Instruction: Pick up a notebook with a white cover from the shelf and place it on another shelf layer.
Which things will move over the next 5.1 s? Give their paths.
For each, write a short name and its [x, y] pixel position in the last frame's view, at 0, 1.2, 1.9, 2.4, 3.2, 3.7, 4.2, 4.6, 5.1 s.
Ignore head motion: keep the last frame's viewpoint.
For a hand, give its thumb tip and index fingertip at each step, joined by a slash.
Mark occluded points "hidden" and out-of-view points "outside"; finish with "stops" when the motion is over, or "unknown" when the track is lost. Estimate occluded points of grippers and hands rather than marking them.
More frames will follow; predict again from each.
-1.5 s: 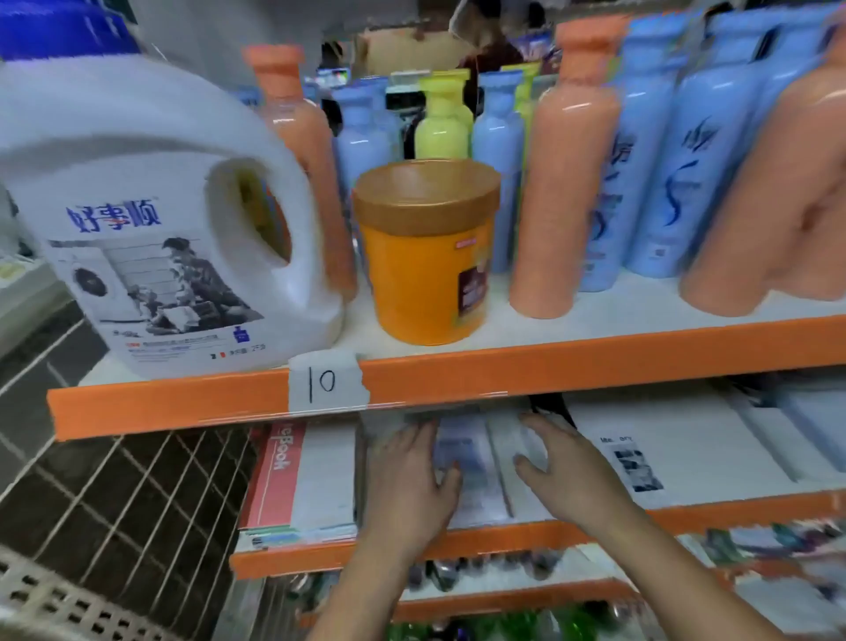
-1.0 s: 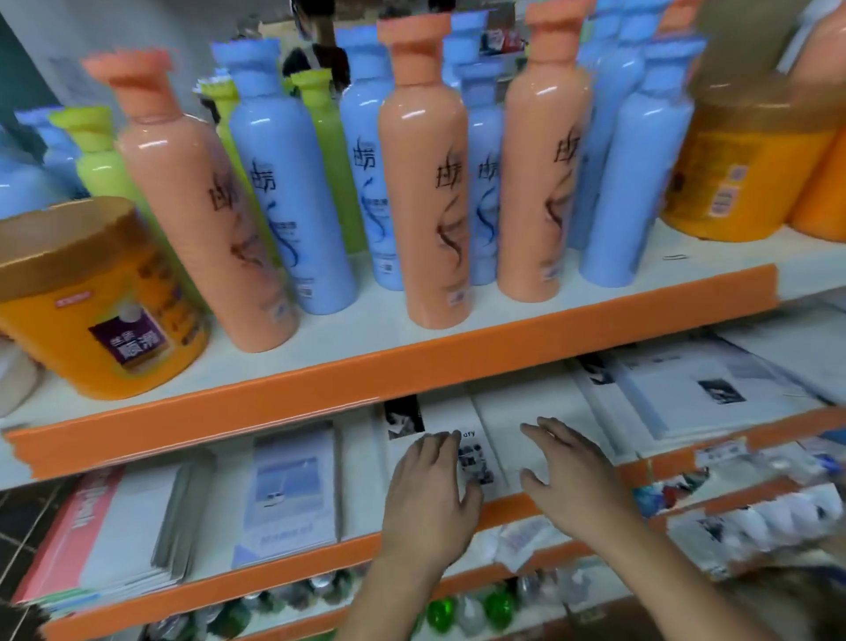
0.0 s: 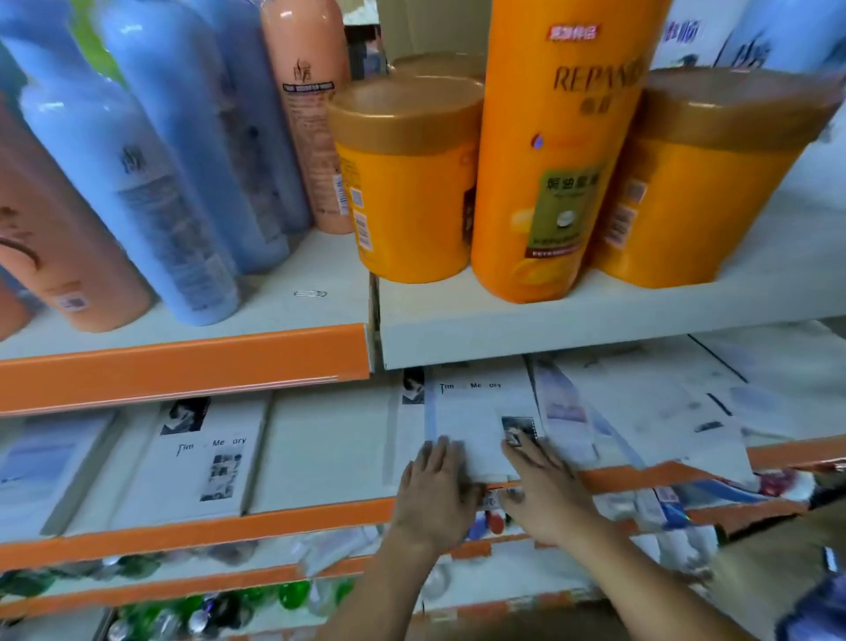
white Time Memory notebooks (first bunch): [482, 416] [451, 433] [487, 455] [395, 462] [205, 457] [189, 463] [206, 465] stops
left hand: [476, 483]/[455, 435] [413, 465]/[406, 439] [438, 477]/[423, 459] [328, 476]/[331, 474] [126, 440]/[131, 419] [118, 459]/[132, 445] [139, 464]/[141, 450] [133, 465]/[138, 455] [125, 463]/[129, 447]
right hand: [497, 487]/[504, 435] [507, 479]/[538, 416] [548, 464]/[564, 479] [437, 459]/[429, 459] [226, 439]/[214, 425] [221, 440]/[209, 431] [243, 459]/[231, 456] [253, 456]/[264, 473] [250, 460]/[256, 470]

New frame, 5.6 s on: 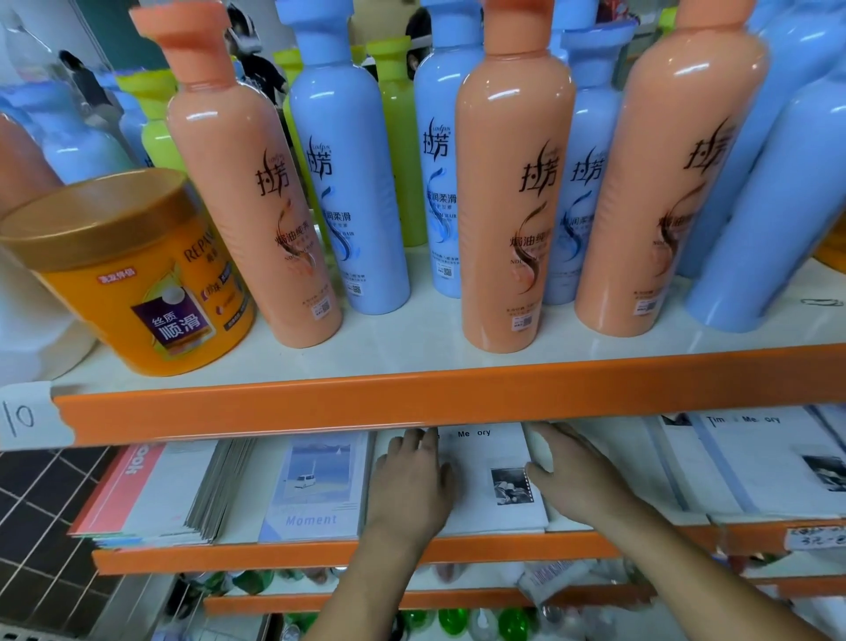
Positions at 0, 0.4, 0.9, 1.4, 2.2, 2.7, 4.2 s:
white Time Memory notebooks (second bunch): [777, 463] [777, 463] [777, 463] [777, 463] [729, 454] [742, 454] [745, 455]
left hand: [447, 457]/[434, 421] [559, 475]/[543, 438] [755, 477]/[719, 435] [762, 489]/[702, 471] [727, 483]/[683, 455] [729, 477]/[709, 464] [713, 482]/[721, 474]
right hand: [529, 458]/[527, 416] [614, 468]/[618, 414] [828, 489]/[818, 439] outside/[843, 461] [811, 509]/[781, 464] [835, 513]/[801, 462] outside

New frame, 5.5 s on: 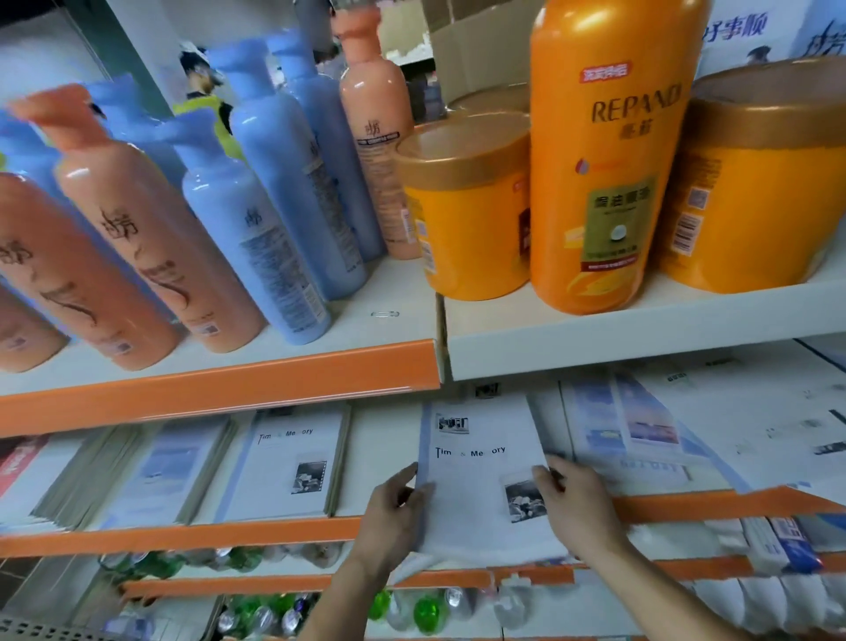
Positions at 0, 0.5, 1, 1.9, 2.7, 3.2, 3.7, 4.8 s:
white Time Memory notebooks (second bunch): [486, 476] [319, 465] [260, 469] [270, 469] [274, 469] stops
left hand: [429, 484]/[440, 468] [248, 468]/[255, 445] [204, 470]/[214, 453] [236, 523]/[225, 461] [239, 513]/[232, 452] [240, 514]/[233, 454] [239, 526]/[226, 455] [239, 519]/[222, 454]
right hand: [537, 466]/[526, 473] [366, 451]/[366, 452] [299, 473]/[291, 457] [315, 477]/[311, 493] [325, 473]/[329, 482] [328, 475]/[330, 481] [320, 481]/[323, 491] [325, 527]/[312, 475]

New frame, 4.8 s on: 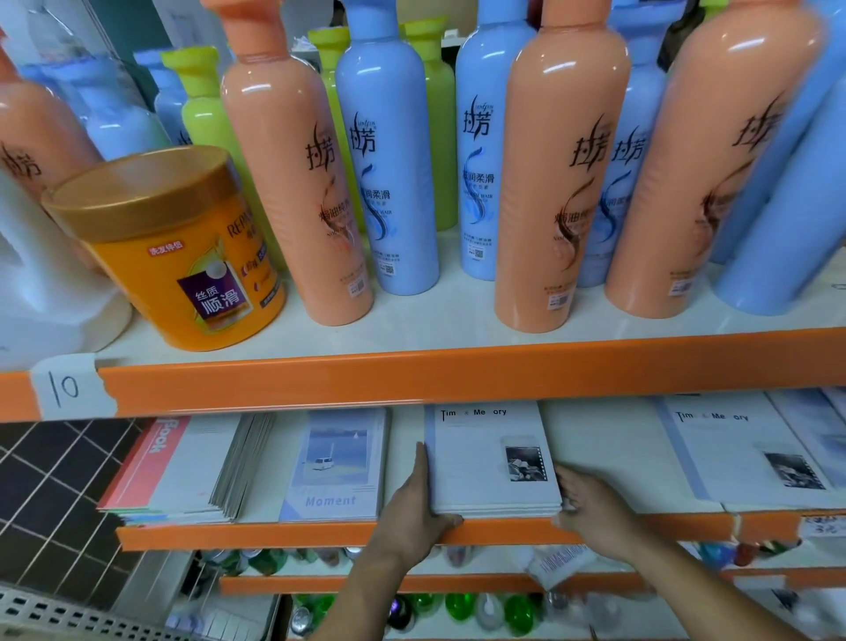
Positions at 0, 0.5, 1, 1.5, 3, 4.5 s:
left hand: [459, 514]/[417, 439] [458, 516]/[421, 449] [465, 509]/[420, 448] [458, 512]/[420, 448] [457, 518]/[426, 454] [461, 510]/[445, 467]
right hand: [554, 527]/[528, 468] [558, 531]/[534, 490] [549, 523]/[533, 482] [543, 519]/[530, 482] [548, 524]/[535, 488] [535, 516]/[537, 472]

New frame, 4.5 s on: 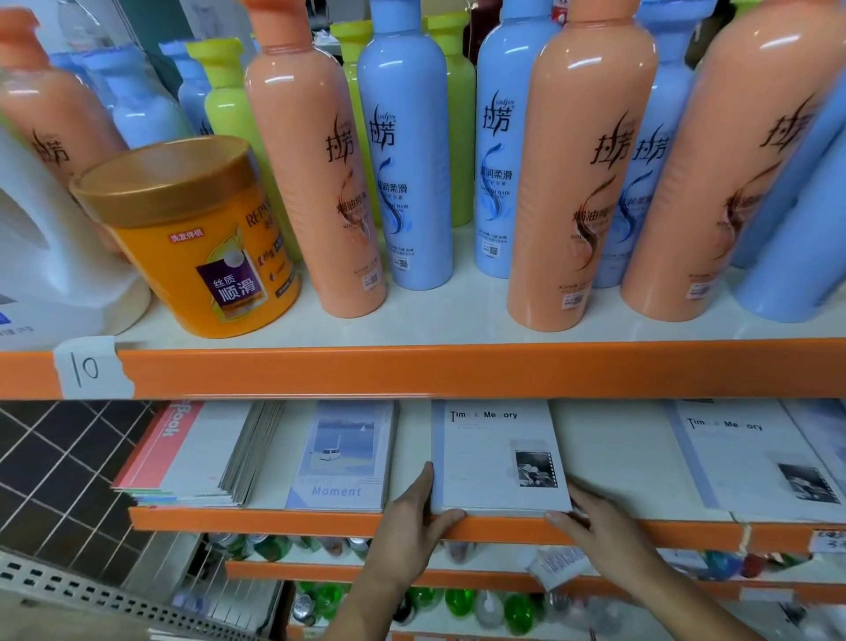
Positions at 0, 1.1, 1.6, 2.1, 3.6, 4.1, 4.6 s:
white Time Memory notebook: [751, 457] [751, 457] [751, 457] [754, 454] [621, 447] [507, 451] [496, 449]
left hand: [466, 506]/[451, 462] [523, 489]/[476, 426] [758, 486]/[701, 439] [738, 483]/[708, 466] [526, 462]/[480, 436] [448, 446]/[445, 450] [442, 470]/[439, 447]
right hand: [540, 515]/[543, 472] [581, 492]/[597, 444] [840, 488]/[838, 438] outside [677, 443]/[668, 431] [550, 451]/[544, 439] [537, 458]/[537, 454]

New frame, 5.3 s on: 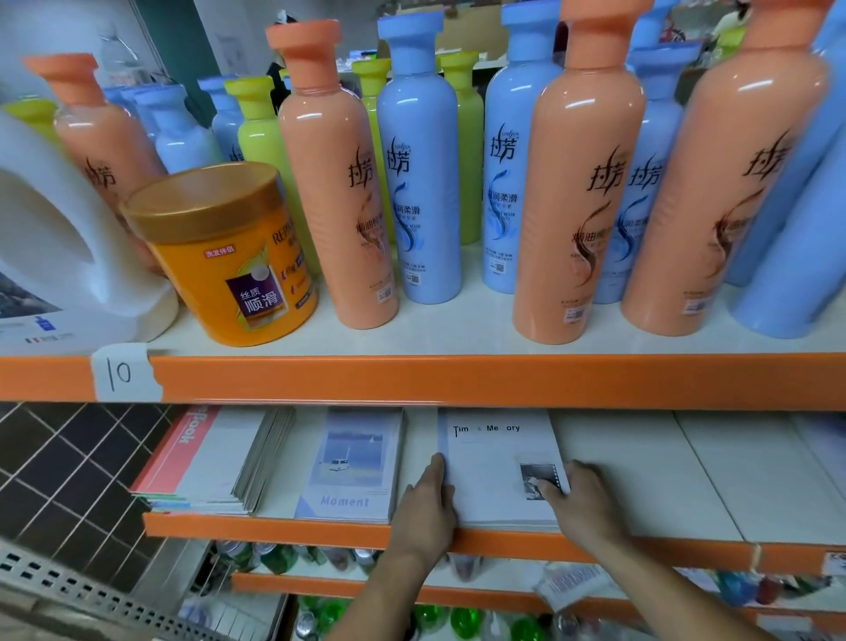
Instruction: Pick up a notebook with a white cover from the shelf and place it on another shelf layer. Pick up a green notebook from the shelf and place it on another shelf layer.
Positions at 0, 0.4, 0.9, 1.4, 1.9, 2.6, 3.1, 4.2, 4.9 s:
left hand: [447, 479]/[437, 446] [473, 476]/[460, 439] [749, 490]/[707, 430] outside outside outside outside outside outside
right hand: [538, 480]/[550, 484] [567, 475]/[579, 447] [797, 493]/[787, 429] outside outside outside outside outside outside

